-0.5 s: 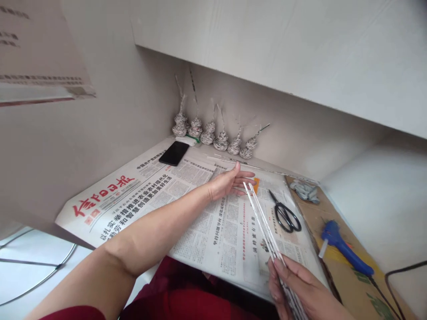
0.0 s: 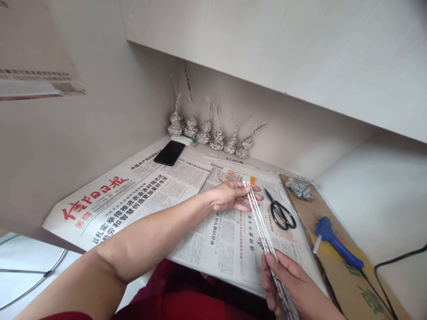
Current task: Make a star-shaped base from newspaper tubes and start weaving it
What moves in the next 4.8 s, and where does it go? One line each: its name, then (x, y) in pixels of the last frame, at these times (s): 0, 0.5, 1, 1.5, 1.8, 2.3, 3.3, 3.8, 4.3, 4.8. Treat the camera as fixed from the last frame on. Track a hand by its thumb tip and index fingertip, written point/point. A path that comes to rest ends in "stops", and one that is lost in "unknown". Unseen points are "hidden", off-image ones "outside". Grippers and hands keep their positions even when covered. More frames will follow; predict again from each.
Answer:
bundle of rolled newspaper tubes: (268, 246) (264, 244) (265, 240) (257, 231) (254, 222) (243, 204) (241, 205) (236, 207) (232, 201) (233, 199)
left hand: (253, 187)/(260, 191) (253, 184)/(255, 190) (255, 190)/(261, 198) (236, 172)/(241, 177) (244, 179)/(248, 185) (227, 164)/(231, 168) (222, 164)/(225, 166) (222, 165)/(225, 167) (223, 165)/(226, 168) (224, 161)/(228, 164)
right hand: (263, 251)/(263, 270) (259, 247)/(256, 265) (257, 234)/(257, 249) (253, 233)/(253, 247) (246, 218)/(247, 228) (246, 186)/(234, 195) (240, 207)/(237, 189) (233, 213)/(227, 203) (235, 212)/(226, 206) (232, 205)/(227, 208)

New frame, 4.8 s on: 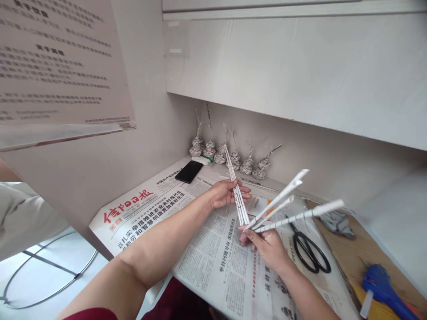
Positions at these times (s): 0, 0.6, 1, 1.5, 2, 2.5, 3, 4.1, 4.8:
bundle of rolled newspaper tubes: (246, 222) (243, 225) (242, 219) (243, 219) (248, 220) (247, 227) (247, 227) (245, 231) (245, 231)
left hand: (237, 181)/(241, 184) (237, 183)/(242, 186) (239, 185)/(245, 187) (240, 183)/(247, 184) (241, 185)/(247, 186) (233, 179)/(237, 180) (232, 178)/(229, 171) (226, 173)/(219, 165) (224, 172)/(218, 164)
right hand: (243, 228)/(239, 232) (240, 238)/(236, 231) (251, 233)/(236, 220) (249, 236)/(237, 223) (253, 218)/(244, 217) (243, 229)/(242, 238) (243, 230)/(243, 238) (241, 233)/(240, 242) (241, 233)/(240, 242)

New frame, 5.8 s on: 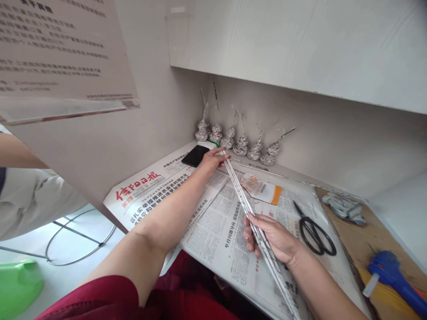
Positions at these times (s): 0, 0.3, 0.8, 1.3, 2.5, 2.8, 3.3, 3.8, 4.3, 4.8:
bundle of rolled newspaper tubes: (249, 212) (248, 213) (254, 213) (259, 216) (251, 211) (252, 201) (256, 196) (254, 193) (252, 193) (256, 194)
left hand: (229, 155)/(225, 148) (230, 155)/(226, 149) (239, 160)/(240, 161) (256, 182)/(257, 186) (250, 177)/(250, 178) (251, 177)/(251, 180) (249, 172)/(254, 175) (246, 159)/(256, 175) (259, 169)/(255, 176) (246, 171)/(252, 175)
right hand: (246, 216)/(245, 224) (246, 216)/(244, 224) (251, 212)/(250, 220) (254, 207)/(250, 217) (251, 215)/(244, 207) (249, 211)/(246, 209) (254, 203)/(250, 209) (254, 203)/(252, 209) (253, 204)/(251, 211) (257, 204)/(252, 209)

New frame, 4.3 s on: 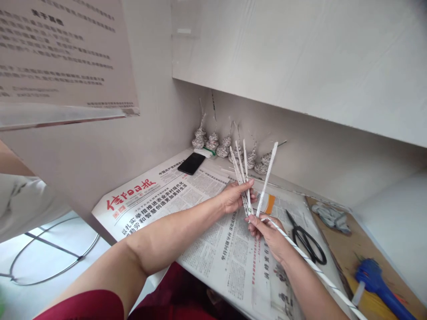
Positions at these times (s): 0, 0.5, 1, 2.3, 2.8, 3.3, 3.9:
bundle of rolled newspaper tubes: (248, 203) (252, 204) (254, 211) (245, 215) (248, 219) (247, 220) (247, 215)
left hand: (255, 180)/(251, 186) (242, 181)/(249, 185) (240, 180)/(243, 185) (243, 174)/(245, 179) (240, 174)/(242, 178) unknown
right hand: (250, 214)/(247, 221) (253, 214)/(248, 219) (252, 216)/(250, 219) (242, 224)/(240, 219) (243, 230)/(239, 217) (244, 231)/(239, 220) (241, 224)/(238, 225)

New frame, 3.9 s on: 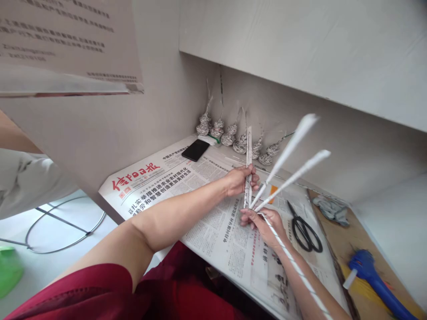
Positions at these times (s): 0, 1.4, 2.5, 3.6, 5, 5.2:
bundle of rolled newspaper tubes: (250, 203) (255, 191) (258, 183) (258, 184) (256, 178) (253, 178)
left hand: (252, 167)/(254, 172) (255, 164)/(258, 176) (275, 196)/(264, 185) (258, 181)/(262, 184) (275, 191)/(261, 182) (271, 195)/(259, 183)
right hand: (244, 211)/(241, 211) (250, 203)/(246, 211) (248, 204)/(246, 215) (250, 203)/(246, 211) (247, 204)/(247, 216) (246, 206)/(247, 217)

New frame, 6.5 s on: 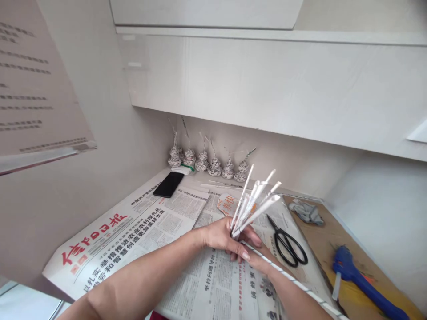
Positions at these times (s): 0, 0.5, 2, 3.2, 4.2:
bundle of rolled newspaper tubes: (245, 212) (261, 226) (218, 193) (228, 190) (223, 197)
left hand: (252, 257)/(260, 244) (258, 262)/(256, 250) (226, 189)/(227, 203) (238, 199)/(236, 211) (235, 200)/(233, 207)
right hand: (229, 243)/(229, 248) (227, 245)/(230, 250) (228, 228)/(226, 241) (223, 242)/(225, 246) (220, 242)/(224, 249)

